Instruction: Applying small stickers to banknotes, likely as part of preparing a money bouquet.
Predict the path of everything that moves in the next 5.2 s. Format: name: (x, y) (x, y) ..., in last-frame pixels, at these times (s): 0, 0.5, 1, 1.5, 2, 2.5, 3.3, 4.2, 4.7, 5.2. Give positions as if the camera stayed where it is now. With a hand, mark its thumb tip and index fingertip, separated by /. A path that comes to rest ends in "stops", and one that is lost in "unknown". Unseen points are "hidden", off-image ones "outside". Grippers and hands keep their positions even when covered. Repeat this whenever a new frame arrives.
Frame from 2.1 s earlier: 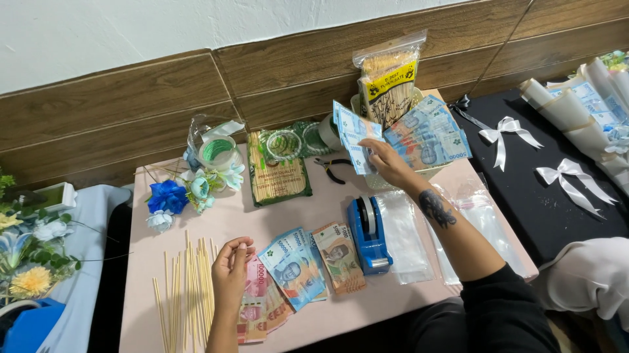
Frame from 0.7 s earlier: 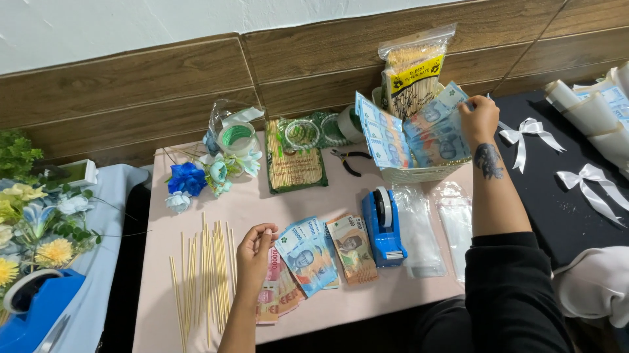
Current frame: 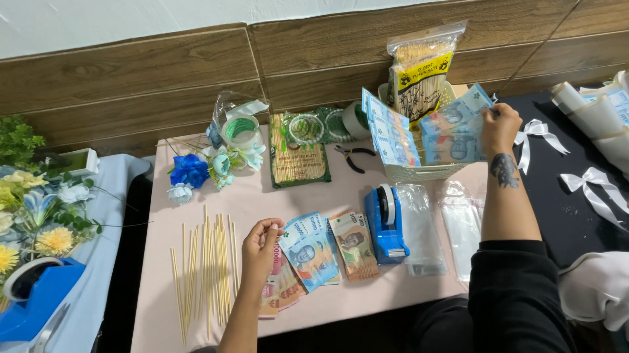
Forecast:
clear plastic sleeve: hidden hidden hidden hidden (426, 231) (426, 227) (352, 197) (300, 236) (302, 236) (310, 239)
left hand: (275, 226)/(282, 224) (279, 227)/(286, 224) (278, 227)/(285, 224) (262, 226)/(269, 221) (266, 226)/(272, 221) (267, 226)/(274, 221) (306, 242)/(282, 213) (282, 234)/(284, 233) (283, 234)/(285, 233) (293, 239)/(295, 239)
right hand: (486, 109)/(486, 116) (470, 110)/(492, 90) (479, 134)/(502, 120) (423, 185)/(428, 181) (417, 195)/(425, 194) (427, 188)/(428, 185) (372, 200)/(374, 199) (330, 225)/(318, 223) (325, 245)/(316, 239) (331, 224)/(331, 232)

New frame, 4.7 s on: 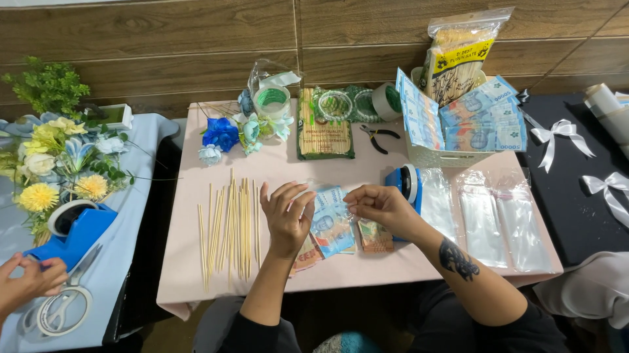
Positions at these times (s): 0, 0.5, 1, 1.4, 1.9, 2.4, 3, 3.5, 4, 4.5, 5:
clear plastic sleeve: (329, 199) (336, 204) (345, 192) (339, 199) (342, 192) (330, 194) (276, 194) (273, 195) stops
blue 50,000 banknote: (328, 227) (328, 227) (328, 227) (328, 227) (328, 227) (328, 227) (328, 227) (317, 220) (315, 219) (320, 219) (340, 180)
left hand: (312, 195)/(315, 194) (320, 201)/(321, 202) (326, 204)/(326, 213) (323, 206)/(325, 216) (311, 203)/(318, 206) (323, 196)/(325, 178) (266, 185)/(268, 176) (265, 185)/(266, 175) (265, 185)/(267, 176) (265, 186)/(267, 177) (271, 184)/(273, 180)
right hand: (352, 209)/(343, 203) (358, 191)/(358, 197) (380, 169)/(380, 173) (385, 169)/(384, 161) (373, 184)/(375, 157) (359, 187)/(363, 169) (323, 237)/(325, 214) (326, 252)/(329, 222) (328, 252)/(328, 218) (339, 220)/(335, 213) (364, 179)/(359, 172)

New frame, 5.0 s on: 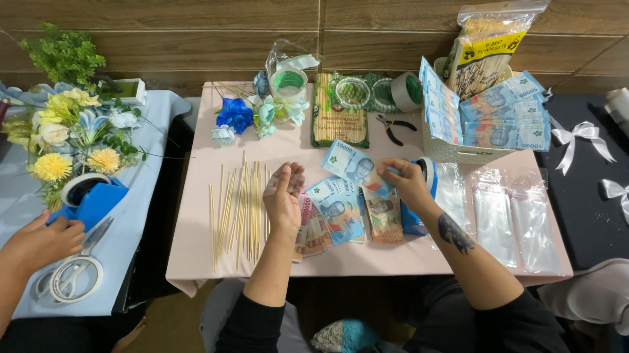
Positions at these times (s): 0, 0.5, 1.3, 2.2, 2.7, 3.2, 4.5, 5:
clear plastic sleeve: (283, 180) (280, 179) (280, 181) (276, 176) (281, 170) (282, 169) (280, 171) (292, 199)
blue 50,000 banknote: (357, 168) (355, 169) (350, 187) (351, 186) (354, 184) (353, 183) (342, 180) (337, 181)
left hand: (286, 168)/(288, 164) (291, 168)/(294, 167) (300, 170)/(301, 169) (308, 172)/(307, 170) (324, 182)/(314, 168) (321, 180)/(313, 169) (319, 176)/(307, 170) (326, 178)/(313, 177)
right hand: (380, 169)/(375, 161) (376, 171)/(372, 166) (373, 182)/(365, 180) (373, 182)/(367, 181) (373, 176)/(367, 174) (373, 180)/(368, 176) (371, 184)/(369, 182) (365, 187)/(363, 187)

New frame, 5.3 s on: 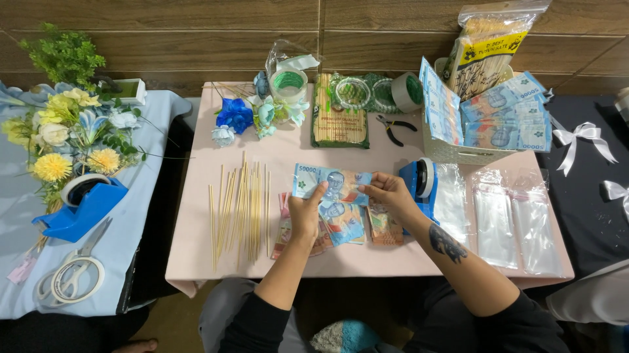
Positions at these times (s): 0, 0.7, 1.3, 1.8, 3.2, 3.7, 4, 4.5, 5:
clear plastic sleeve: (296, 201) (307, 192) (315, 190) (320, 189) (321, 188) (321, 190) (314, 185) stops
blue 50,000 banknote: (332, 184) (330, 184) (327, 186) (325, 186) (316, 185) (314, 186) (306, 182) (307, 182) (311, 182)
left hand: (325, 189)/(316, 187) (323, 181)/(314, 178) (321, 180)/(311, 181) (324, 186)/(312, 184) (321, 177)/(312, 175) (326, 184)/(320, 181) (311, 180)/(307, 179) (318, 179)/(312, 177) (321, 178)/(316, 174)
right hand: (363, 189)/(363, 188) (362, 187)/(365, 190) (360, 190)/(362, 192) (359, 191)/(362, 193) (352, 196)/(352, 195) (350, 197)/(350, 197) (359, 187)/(355, 185) (360, 188)/(359, 189) (354, 192)/(356, 175)

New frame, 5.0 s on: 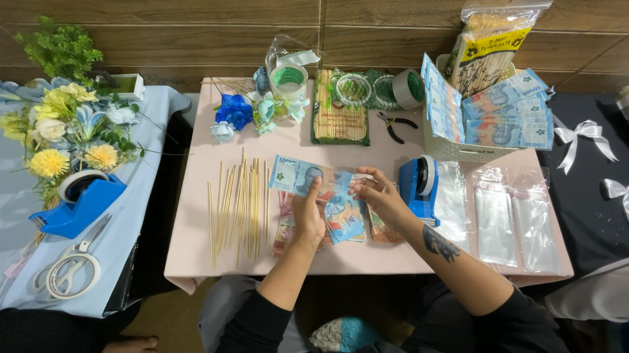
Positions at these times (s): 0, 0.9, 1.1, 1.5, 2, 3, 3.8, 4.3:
clear plastic sleeve: (316, 181) (318, 175) (319, 175) (326, 178) (332, 181) (328, 178) (351, 194) (361, 187)
blue 50,000 banknote: (312, 178) (316, 174) (317, 174) (325, 178) (332, 181) (328, 178) (351, 194) (361, 187)
left hand: (321, 174)/(316, 171) (316, 176)/(320, 175) (318, 175)/(321, 174) (327, 177)/(327, 172) (359, 200)/(351, 188) (325, 185)/(327, 163) (340, 184)/(340, 193) (256, 186)/(260, 185)
right hand: (355, 189)/(357, 172) (377, 170)/(384, 159) (366, 180)/(368, 177) (358, 186)/(359, 187) (353, 189)/(356, 189) (348, 201)/(343, 201) (362, 182)/(360, 185) (371, 177)/(371, 182)

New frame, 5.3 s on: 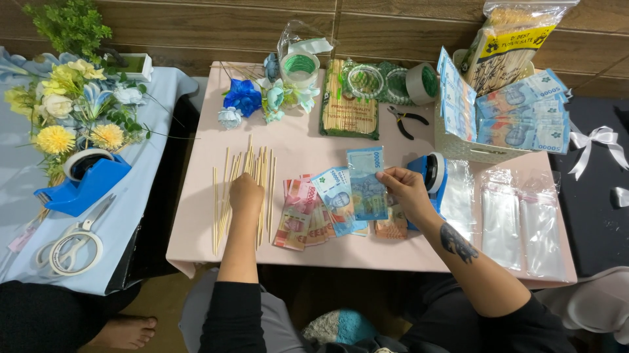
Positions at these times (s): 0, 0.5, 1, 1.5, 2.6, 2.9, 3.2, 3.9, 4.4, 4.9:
clear plastic sleeve: (368, 184) (378, 171) (378, 164) (378, 165) (374, 182) (375, 181) (378, 175) (350, 150) (345, 151) (341, 150)
blue 50,000 banknote: (368, 184) (378, 171) (378, 164) (378, 165) (374, 182) (375, 181) (378, 175) (350, 150) (345, 151) (341, 150)
bamboo skewer: hidden (296, 183) (357, 210) (359, 209) (364, 215) (364, 210) (365, 205) (349, 179) (345, 180) (342, 179)
left hand: (254, 188)/(251, 186) (294, 183)/(296, 177) (360, 210)/(361, 206) (361, 206)/(359, 202) (376, 207)/(368, 204) (373, 206)/(371, 200) (371, 200)/(370, 192) (350, 178)/(347, 177) (348, 178)/(343, 178) (343, 178)/(339, 176)
right hand: (378, 174)/(377, 181) (392, 164)/(391, 168) (393, 159)/(391, 162) (377, 168)/(386, 159) (370, 172)/(377, 164) (375, 169)/(378, 164) (376, 165)/(381, 159) (465, 190)/(457, 188) (455, 199)/(448, 200) (445, 216)/(442, 217)

